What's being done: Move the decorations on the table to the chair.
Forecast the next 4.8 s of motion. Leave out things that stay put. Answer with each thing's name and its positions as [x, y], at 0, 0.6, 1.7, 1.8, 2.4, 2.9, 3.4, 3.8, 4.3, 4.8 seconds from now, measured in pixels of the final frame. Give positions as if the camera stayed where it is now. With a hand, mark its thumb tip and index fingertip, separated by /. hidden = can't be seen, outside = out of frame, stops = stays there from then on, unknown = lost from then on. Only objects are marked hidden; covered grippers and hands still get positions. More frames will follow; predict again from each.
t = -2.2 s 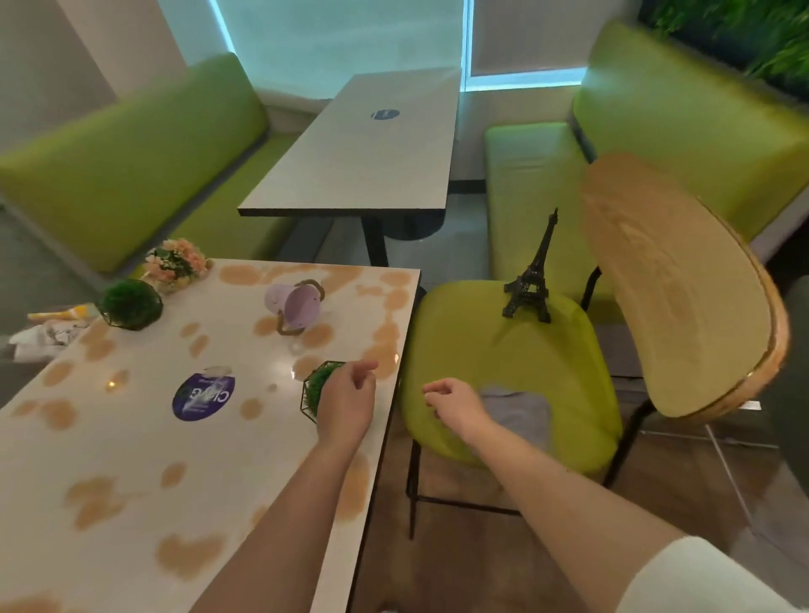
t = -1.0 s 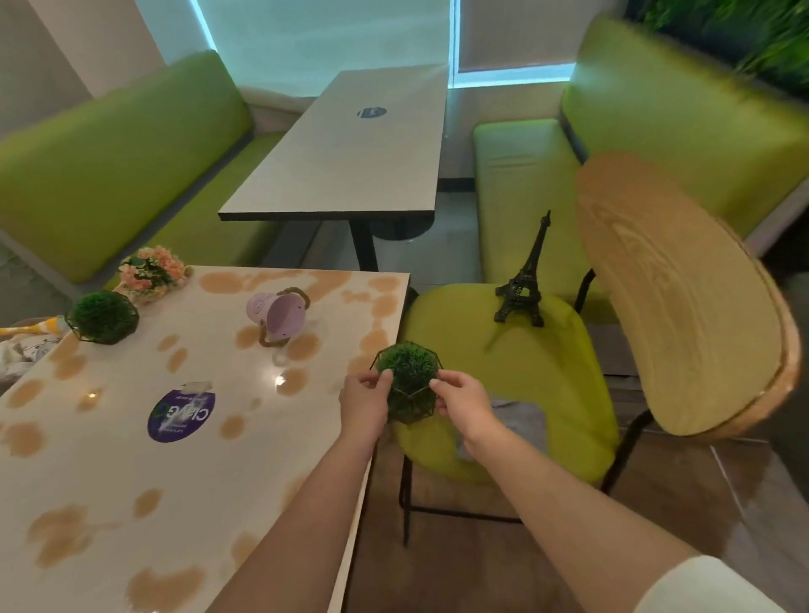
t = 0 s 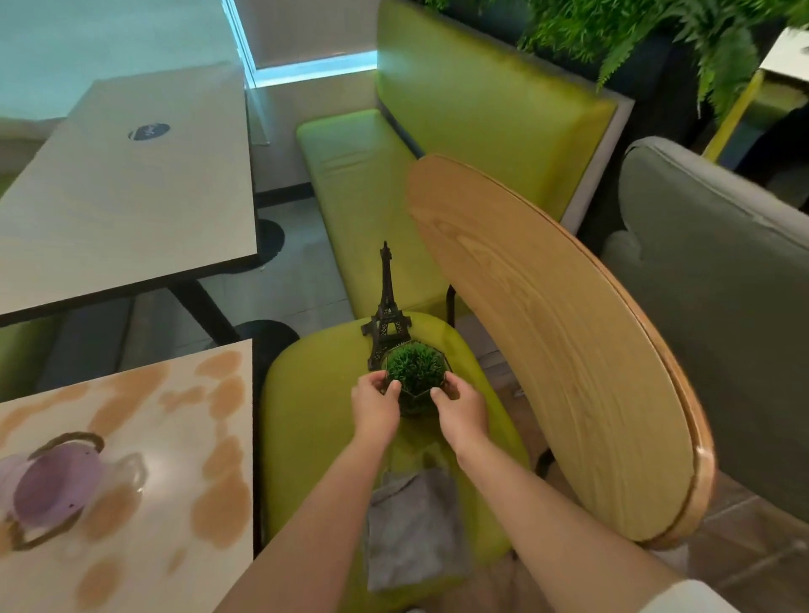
left hand: [393, 381]/[380, 374] [350, 400]/[346, 392] outside outside unknown
right hand: [436, 385]/[446, 370] [402, 401]/[394, 393] outside outside outside outside outside outside outside outside

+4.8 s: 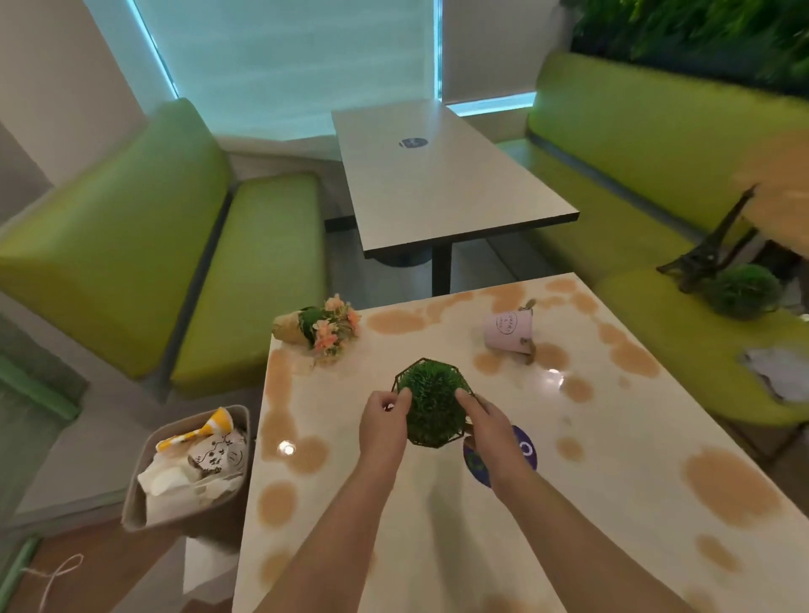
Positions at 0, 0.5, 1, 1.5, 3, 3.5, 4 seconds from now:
green grass ball in wire frame: [431, 402] [647, 432] outside outside [661, 270] stops
left hand: [406, 389]/[406, 403] [657, 416]/[605, 410] outside outside/[801, 351] [702, 371]/[666, 338] [703, 368]/[671, 350] [695, 384]/[684, 377]
right hand: [457, 387]/[461, 392] [717, 431]/[692, 431] outside outside [688, 264]/[681, 280] [700, 299]/[691, 309] [698, 340]/[674, 338]

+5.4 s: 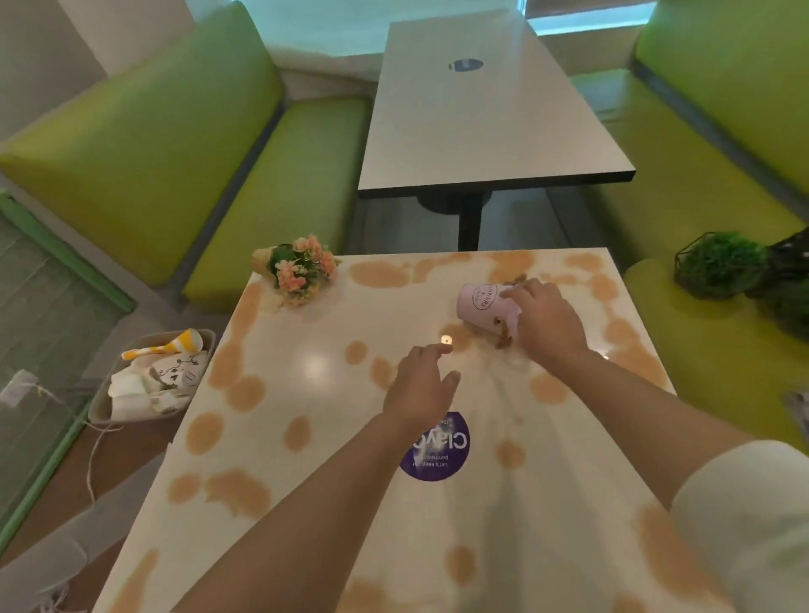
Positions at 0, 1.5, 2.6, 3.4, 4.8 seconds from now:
small pink bucket with rope handles: [488, 308] [368, 412] [355, 419] stops
peach flower bouquet in burlap wrap: [296, 267] [296, 267] [296, 267] [293, 273] [336, 265]
left hand: [454, 365]/[448, 342] [337, 404]/[336, 404] [298, 356]/[304, 346] [287, 338]/[278, 319] [252, 246]/[288, 273]
right hand: [521, 326]/[508, 294] [394, 395]/[395, 395] [337, 305]/[336, 306] [269, 258]/[275, 246] [317, 275]/[296, 231]

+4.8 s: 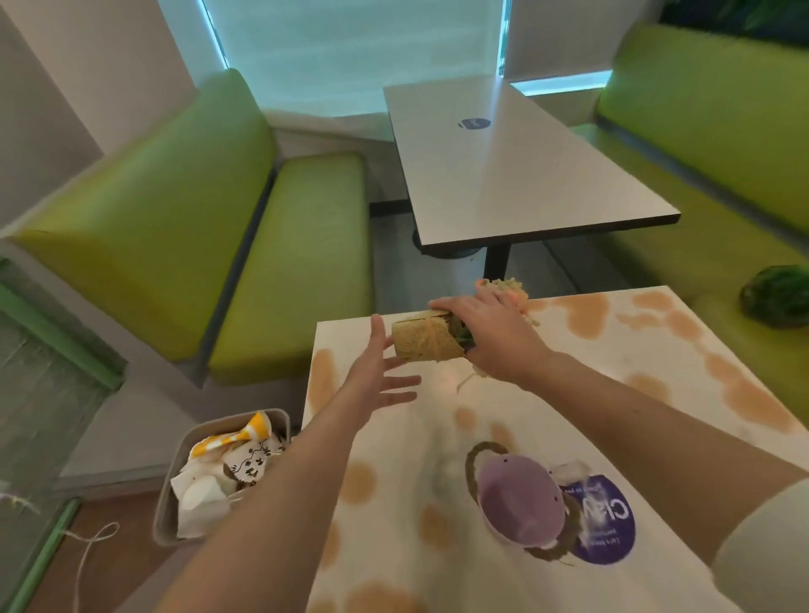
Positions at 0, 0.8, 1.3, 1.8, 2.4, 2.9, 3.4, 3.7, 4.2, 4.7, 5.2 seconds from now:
small pink bucket with rope handles: [521, 501] [521, 501] [521, 501] [537, 538] [539, 542] [546, 546] [708, 559] outside outside outside outside
peach flower bouquet in burlap wrap: [458, 329] [494, 342] [498, 383] [510, 455] [512, 477] [537, 480] [729, 460] outside outside outside outside
left hand: [381, 317]/[407, 341] [413, 380]/[481, 400] [536, 479]/[493, 418] [536, 534]/[486, 457] [530, 561]/[490, 472] [572, 578]/[534, 498] [800, 585]/[693, 471] outside outside outside outside
right hand: [457, 343]/[433, 298] [530, 381]/[560, 346] [557, 407]/[515, 414] [564, 497]/[555, 506] [561, 509]/[550, 487] [578, 518]/[560, 513] [796, 515]/[757, 517] outside outside outside outside

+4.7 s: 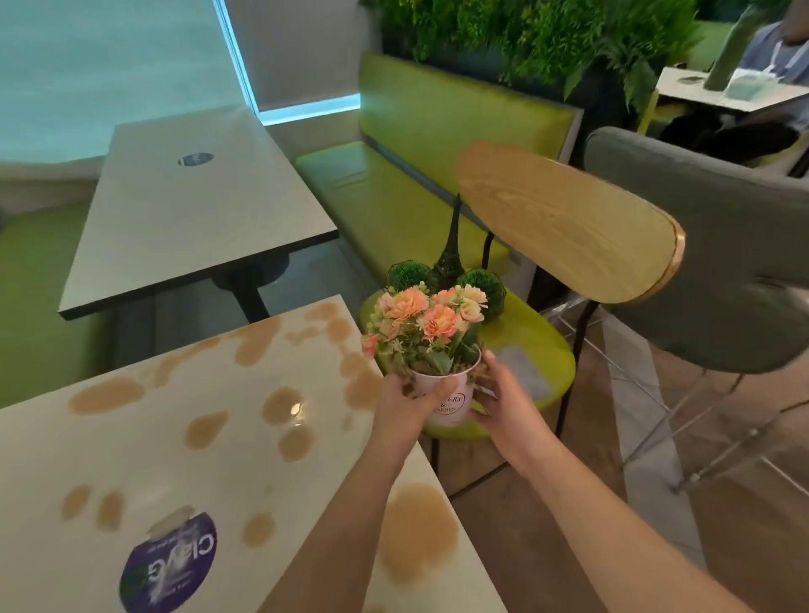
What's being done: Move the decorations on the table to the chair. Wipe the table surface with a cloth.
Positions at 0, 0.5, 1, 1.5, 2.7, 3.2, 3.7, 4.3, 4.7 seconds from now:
small pink bucket with rope handles: [446, 393] [447, 338] [450, 331] [450, 334] [444, 330] stops
peach flower bouquet in burlap wrap: [427, 326] [438, 289] [444, 289] stops
gray cloth: [523, 373] [523, 373] [523, 373] [523, 373] [513, 446] [463, 522] [430, 528] [423, 519] [411, 537]
left hand: [457, 385]/[438, 364] [463, 327]/[425, 310] [469, 321]/[432, 314] [465, 328]/[426, 324] [484, 409]/[471, 416] [426, 513]/[421, 513] [347, 568]/[342, 543] [320, 573]/[293, 538] [324, 572]/[297, 535]
right hand: [484, 354]/[463, 357] [466, 314]/[462, 311] [464, 315]/[465, 307] [501, 322]/[492, 317] [507, 426]/[489, 420] [445, 483]/[446, 457] [427, 568]/[412, 527] [413, 545]/[388, 513] [392, 570]/[365, 539]

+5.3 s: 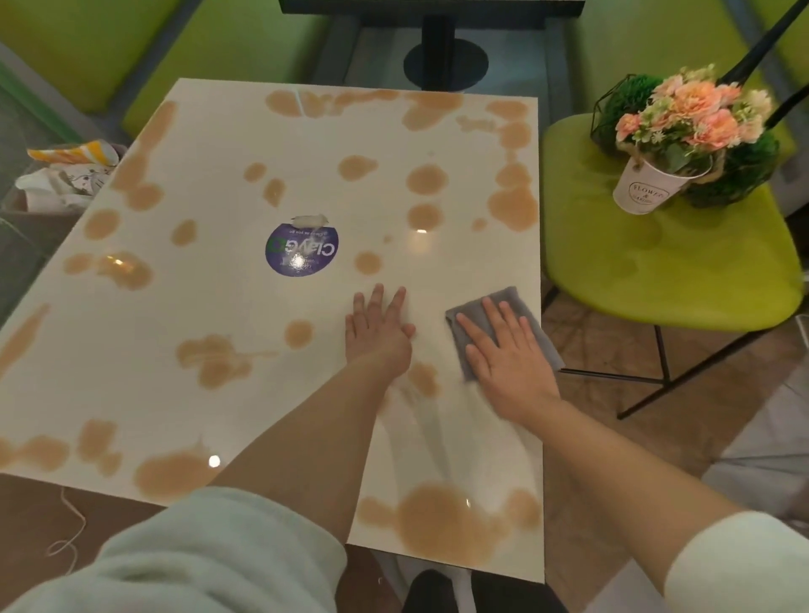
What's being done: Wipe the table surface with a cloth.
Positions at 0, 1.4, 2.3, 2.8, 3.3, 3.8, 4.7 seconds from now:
gray cloth: [502, 334] [463, 359] [476, 433] [524, 453] [459, 513] [435, 477] [407, 485]
left hand: [403, 322]/[396, 285] [313, 490]/[299, 471] [322, 518]/[303, 521] [320, 516]/[279, 511] [319, 512]/[281, 515] [324, 509]/[286, 506] [329, 522]/[302, 511]
right hand: [474, 343]/[466, 310] [434, 378]/[415, 347] [452, 467]/[425, 430] [517, 460]/[488, 450] [432, 551]/[399, 510] [405, 502]/[383, 455] [378, 509]/[350, 469]

